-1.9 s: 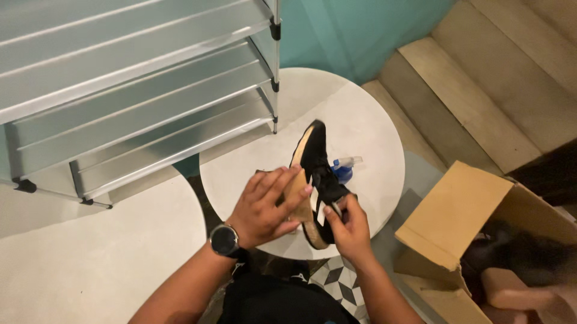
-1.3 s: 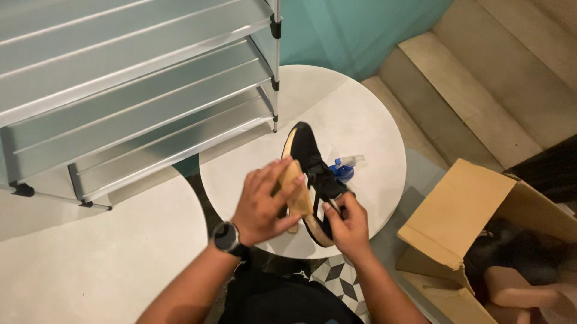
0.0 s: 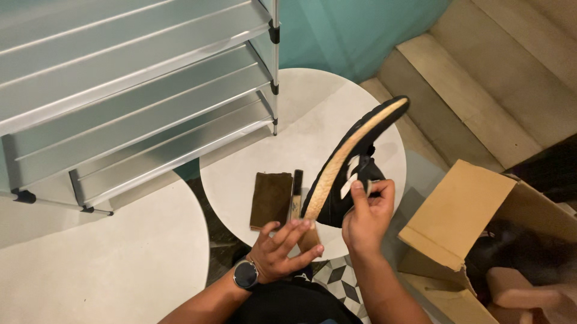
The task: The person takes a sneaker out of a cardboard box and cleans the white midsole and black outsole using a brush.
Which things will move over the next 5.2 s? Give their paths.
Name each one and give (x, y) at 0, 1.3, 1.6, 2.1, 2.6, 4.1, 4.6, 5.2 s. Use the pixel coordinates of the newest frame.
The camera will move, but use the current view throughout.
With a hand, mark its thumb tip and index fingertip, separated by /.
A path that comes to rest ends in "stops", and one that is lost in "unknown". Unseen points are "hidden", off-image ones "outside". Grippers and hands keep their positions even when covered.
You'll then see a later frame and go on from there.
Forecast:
black sneaker with white stripes: (349, 162) (322, 169) (350, 151) (347, 161) (318, 177) (342, 169) (353, 179) (331, 212)
wooden block scrub brush: (308, 237) (304, 219) (311, 234) (308, 239) (301, 205) (307, 227) (297, 227) (273, 222)
left hand: (313, 248)/(321, 243) (313, 242)/(312, 207) (316, 247)/(326, 237) (311, 256)/(321, 243) (305, 226)/(313, 203) (313, 237)/(319, 230) (307, 248)/(297, 210) (256, 222)/(277, 210)
right hand: (357, 185)/(368, 191) (335, 193)/(345, 201) (362, 167)/(376, 174) (355, 182)/(367, 189) (325, 210)/(334, 214) (358, 174)/(368, 182) (380, 190)/(386, 188) (346, 218)/(351, 222)

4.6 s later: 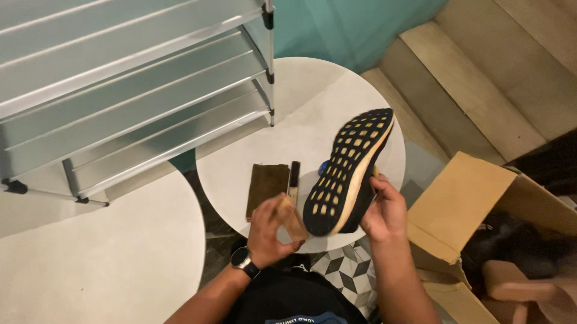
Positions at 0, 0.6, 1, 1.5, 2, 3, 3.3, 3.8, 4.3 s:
black sneaker with white stripes: (348, 171) (326, 205) (312, 217) (310, 227) (289, 215) (258, 175) (266, 168) (284, 189) (287, 193)
wooden block scrub brush: (291, 219) (267, 214) (266, 224) (244, 200) (253, 207) (236, 184) (242, 180) (276, 180) (288, 189)
left hand: (302, 240)/(291, 201) (250, 214)/(272, 203) (248, 223)/(273, 211) (227, 208)/(244, 190) (242, 208)/(252, 191) (251, 199)/(234, 171) (258, 194)/(239, 167) (260, 192)/(246, 169) (270, 207)/(265, 178)
right hand: (375, 182)/(380, 180) (341, 211)/(346, 215) (331, 214)/(337, 218) (319, 215)/(307, 218) (301, 202)/(286, 210) (235, 204)/(258, 166) (244, 198)/(248, 173) (281, 191)/(293, 168) (301, 197)/(294, 172)

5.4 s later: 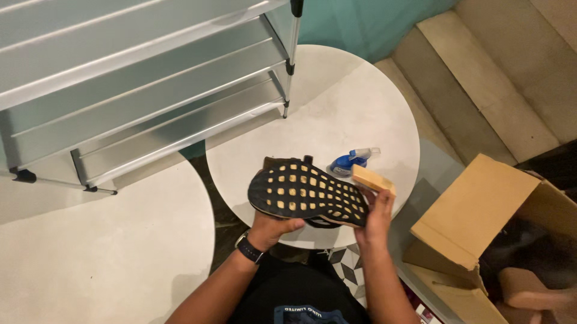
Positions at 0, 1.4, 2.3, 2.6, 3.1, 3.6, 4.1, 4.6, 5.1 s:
black sneaker with white stripes: (308, 193) (301, 180) (291, 193) (297, 194) (303, 192) (299, 206) (291, 190) (309, 183) (298, 191)
wooden block scrub brush: (373, 180) (340, 176) (318, 180) (334, 162) (339, 148) (349, 151) (303, 192) (273, 237) (314, 206)
left hand: (303, 221)/(286, 177) (304, 218)/(277, 159) (296, 231)/(269, 173) (302, 233)/(274, 176) (308, 230)/(280, 175) (298, 253)/(264, 195) (291, 230)/(258, 184) (300, 219)/(278, 181) (305, 241)/(270, 187)
right hand: (388, 193)/(379, 184) (365, 181)/(380, 166) (320, 212)/(320, 166) (324, 162)/(343, 153) (322, 154)/(350, 136) (340, 153)/(360, 138) (287, 219)/(320, 179) (266, 272)/(283, 231) (302, 232)/(331, 193)

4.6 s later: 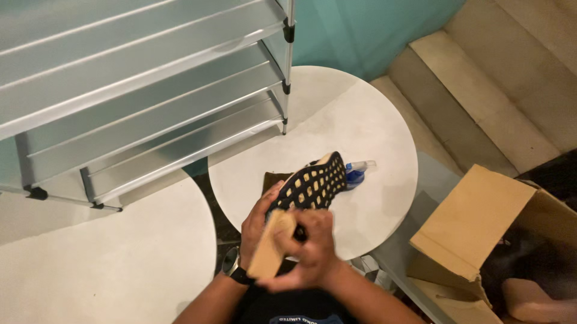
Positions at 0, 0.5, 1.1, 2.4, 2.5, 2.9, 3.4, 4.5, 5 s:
black sneaker with white stripes: (306, 191) (294, 198) (296, 184) (299, 216) (303, 215) (291, 199) (299, 185) (288, 191) (289, 205)
wooden block scrub brush: (271, 244) (311, 213) (297, 218) (328, 173) (339, 156) (307, 206) (279, 232) (308, 197) (346, 170)
left hand: (299, 227)/(275, 189) (302, 247)/(267, 195) (297, 223)/(269, 183) (309, 258)/(278, 203) (311, 264)/(278, 209) (303, 252)/(268, 195) (296, 230)/(270, 190) (299, 235)/(266, 184) (290, 254)/(252, 192)
right hand: (265, 279)/(281, 237) (300, 239)/(327, 200) (283, 252)/(316, 196) (316, 187)/(341, 160) (334, 157)/(348, 146) (297, 231)/(323, 188) (280, 261)/(304, 205) (299, 212)/(321, 181) (347, 167)/(347, 160)

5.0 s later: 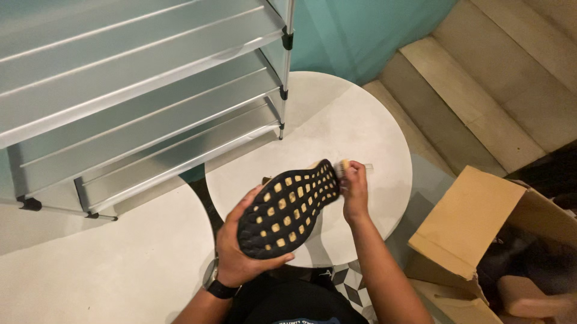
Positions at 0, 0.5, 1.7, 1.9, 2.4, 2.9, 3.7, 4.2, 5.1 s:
black sneaker with white stripes: (289, 207) (297, 194) (294, 189) (290, 199) (313, 191) (311, 191) (293, 203) (300, 193) (299, 189)
wooden block scrub brush: (343, 172) (367, 168) (313, 207) (361, 171) (297, 209) (283, 211) (344, 173) (309, 210) (330, 197)
left hand: (291, 255)/(253, 195) (280, 241)/(247, 173) (287, 236)/(246, 184) (283, 246)/(241, 187) (305, 243)/(272, 191) (299, 236)/(274, 190) (294, 250)/(254, 192) (298, 237)/(266, 190) (299, 236)/(259, 180)
right hand: (344, 168)/(344, 161) (364, 181)/(381, 161) (300, 229)/(328, 193) (352, 175)/(372, 161) (278, 239)/(312, 190) (267, 247)/(292, 206) (327, 183)/(355, 161) (293, 237)/(326, 194) (316, 214)/(344, 185)

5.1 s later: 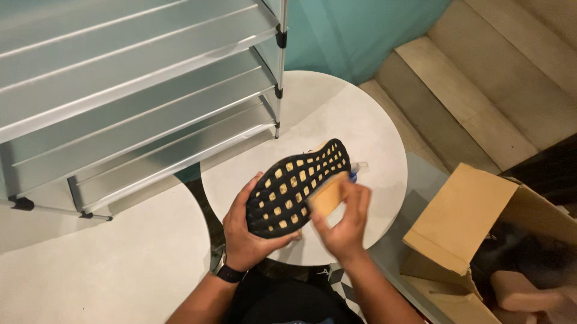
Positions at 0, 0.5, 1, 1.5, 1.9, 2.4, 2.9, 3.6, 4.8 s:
black sneaker with white stripes: (296, 187) (304, 206) (306, 208) (301, 201) (306, 182) (297, 192) (295, 195) (308, 191) (305, 186)
wooden block scrub brush: (327, 195) (335, 171) (352, 163) (333, 192) (296, 217) (327, 187) (333, 191) (295, 202) (314, 202)
left hand: (297, 234)/(256, 179) (309, 245)/(281, 195) (307, 256)/(273, 200) (301, 247)/(266, 194) (305, 228)/(276, 185) (299, 233)/(265, 182) (298, 236)/(261, 186) (300, 234)/(280, 191) (306, 236)/(276, 184)
right hand: (313, 212)/(341, 183) (324, 176)/(349, 159) (344, 167)/(362, 155) (322, 210)/(348, 177) (285, 234)/(321, 194) (314, 202)/(338, 180) (321, 202)/(345, 179) (286, 219)/(318, 182) (298, 225)/(332, 183)

